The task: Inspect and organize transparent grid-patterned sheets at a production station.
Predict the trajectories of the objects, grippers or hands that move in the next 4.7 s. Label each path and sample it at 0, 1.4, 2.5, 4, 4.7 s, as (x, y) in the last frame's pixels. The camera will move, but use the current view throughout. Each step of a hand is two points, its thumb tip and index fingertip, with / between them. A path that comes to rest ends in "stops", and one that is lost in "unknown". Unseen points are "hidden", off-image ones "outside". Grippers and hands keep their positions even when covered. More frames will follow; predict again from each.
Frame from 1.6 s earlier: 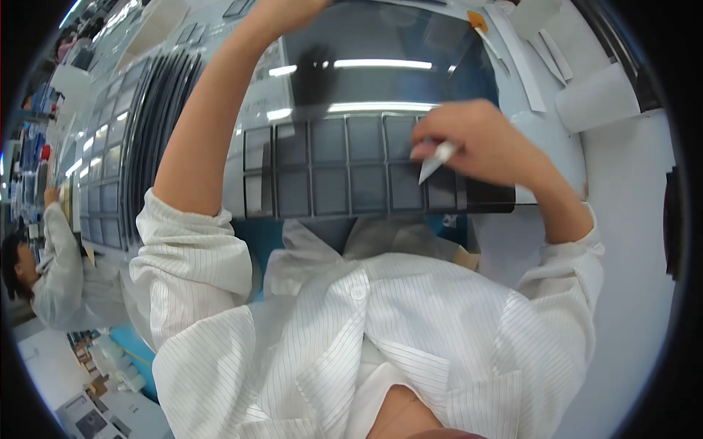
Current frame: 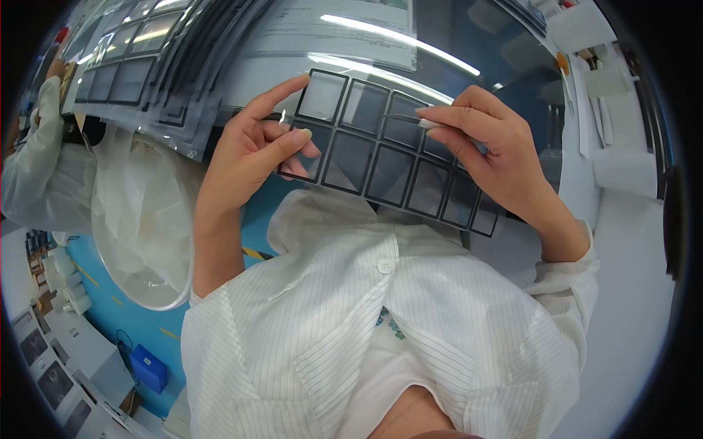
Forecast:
small metal craft knife: (418, 122) (347, 130) (477, 177) (459, 118) (453, 133)
clear strip of six black frames: (388, 176) (379, 179) (403, 185) (397, 209) (388, 256)
clear strip of six black frames: (400, 120) (320, 103) (418, 128) (399, 134) (401, 121)
left hand: (306, 136)/(305, 86) (312, 147)/(318, 96) (304, 148)/(306, 96) (255, 197)/(252, 124) (226, 306)/(246, 271)
right hand: (444, 133)/(428, 114) (347, 134)/(336, 126) (488, 181)/(485, 175) (456, 127)/(466, 93) (450, 137)/(461, 99)

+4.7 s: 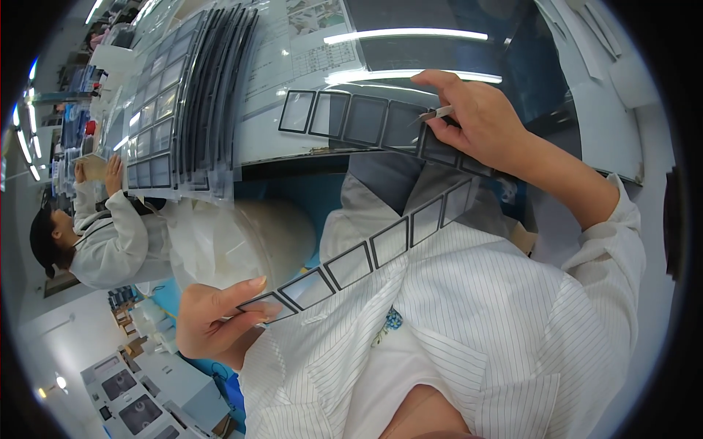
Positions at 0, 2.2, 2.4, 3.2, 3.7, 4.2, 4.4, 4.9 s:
small metal craft knife: (433, 114) (510, 129) (528, 117) (553, 109) (527, 9) outside outside outside
clear strip of six black frames: (370, 255) (399, 127) (391, 121) (395, 73) outside outside outside outside
clear strip of six black frames: (383, 123) (397, 124) (390, 121) (400, 79) outside outside outside hidden
left hand: (258, 312)/(258, 283) (289, 89)/(287, 78) (293, 93)/(288, 85) (305, 92)/(299, 69) outside outside outside outside
right hand: (436, 119)/(420, 78) (502, 152)/(501, 149) (519, 130)/(522, 128) (527, 97)/(518, 112) outside outside outside outside

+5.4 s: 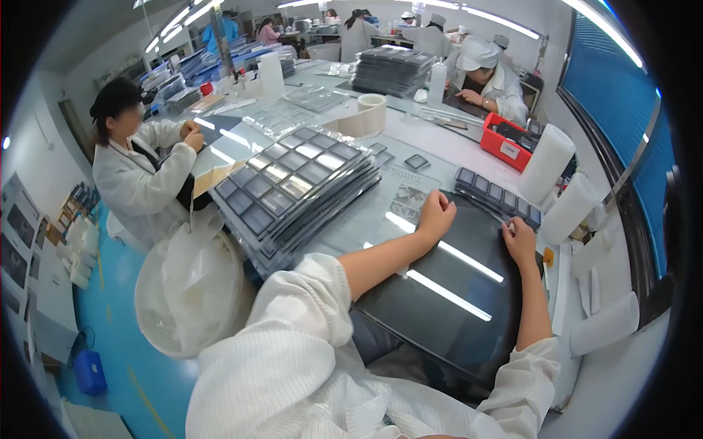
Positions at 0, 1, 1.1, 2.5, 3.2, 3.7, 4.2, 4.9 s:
small metal craft knife: (509, 225) (512, 224) (513, 225) (300, 171) (338, 81) (369, 144) (383, 167) (531, 262)
clear three-row grid sheet: (288, 173) (288, 173) (283, 175) (274, 174) (306, 122) (306, 158) (362, 74) (412, 239)
left hand: (450, 204)/(444, 205) (251, 245)/(249, 236) (249, 245)/(249, 236) (258, 209)/(244, 194) (254, 157)/(278, 147) (258, 137)/(282, 143) (308, 19)/(344, 27) (392, 199)/(445, 220)
right hand: (506, 225)/(512, 225) (509, 223)/(514, 222) (509, 223)/(514, 222) (270, 183)/(280, 186) (304, 88)/(313, 92) (336, 166)/(332, 162) (363, 182)/(349, 171) (513, 259)/(506, 264)

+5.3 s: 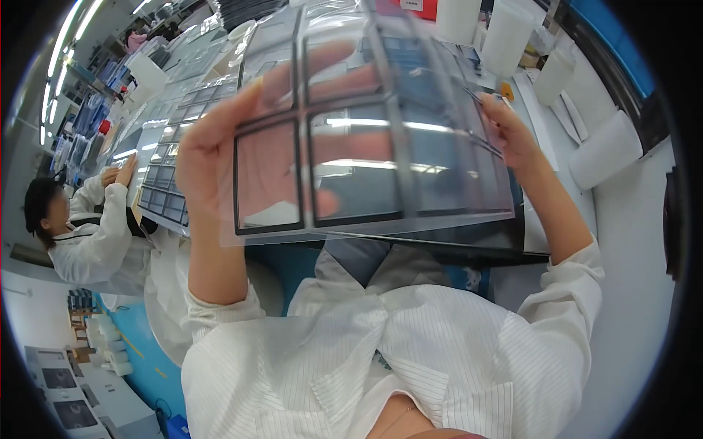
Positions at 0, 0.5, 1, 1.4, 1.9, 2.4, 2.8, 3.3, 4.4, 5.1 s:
small metal craft knife: (476, 99) (498, 147) (516, 149) (519, 153) (526, 147) (522, 149) (533, 139) (534, 144) stops
clear three-row grid sheet: (379, 132) (410, 182) (425, 191) (423, 192) (430, 191) (439, 206) (435, 179) stops
left hand: (257, 87)/(353, 74) (331, 137)/(330, 146) (341, 130)/(335, 140) (341, 128)/(337, 142) (349, 125)/(341, 140) (356, 142)/(343, 159) stops
right hand: (482, 98)/(466, 115) (482, 158)/(489, 163) (498, 155)/(510, 165) (501, 157)/(510, 167) (508, 154)/(517, 166) (504, 151)/(511, 164) (513, 141)/(520, 158) (515, 147)/(524, 163) stops

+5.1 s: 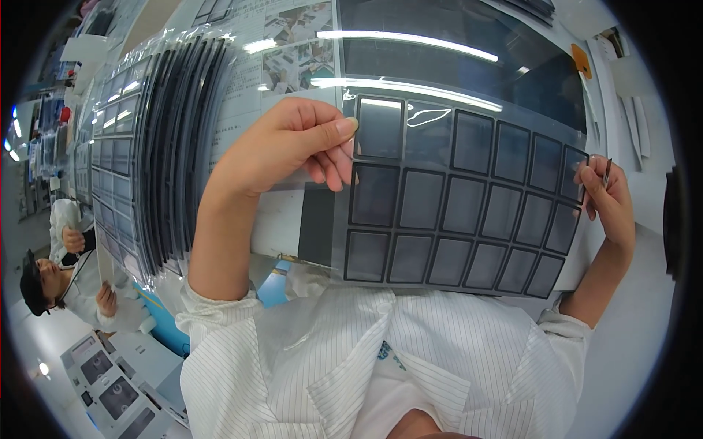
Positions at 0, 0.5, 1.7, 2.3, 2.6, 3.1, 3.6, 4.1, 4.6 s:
left hand: (356, 123)/(347, 155) (355, 123)/(346, 158) (354, 123)/(348, 158) (363, 161)/(349, 167) (357, 149)/(344, 163) (354, 146)/(337, 162) (361, 155)/(347, 165) (363, 135)/(351, 161) (340, 115)/(327, 150)

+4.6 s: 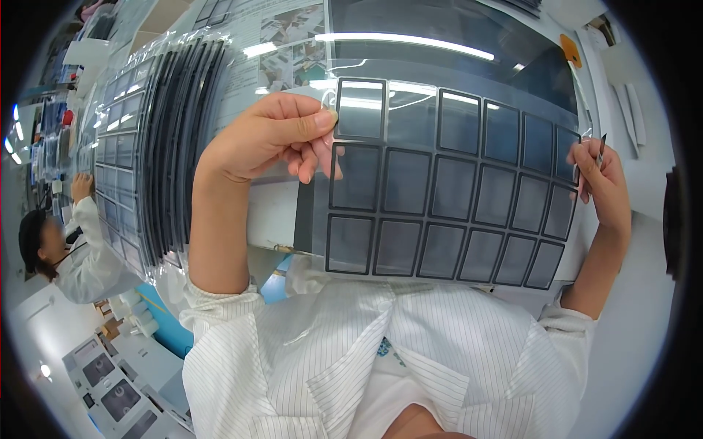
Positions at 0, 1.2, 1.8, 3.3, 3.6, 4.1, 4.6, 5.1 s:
small metal craft knife: (601, 150) (598, 156) (598, 159) (599, 167) stops
left hand: (330, 110)/(319, 143) (336, 125)/(326, 158) (339, 130)/(329, 164) (343, 141)/(331, 173) stops
right hand: (579, 145)/(577, 164) (576, 151)/(576, 171) (576, 153)/(577, 172) (578, 162)/(579, 180) stops

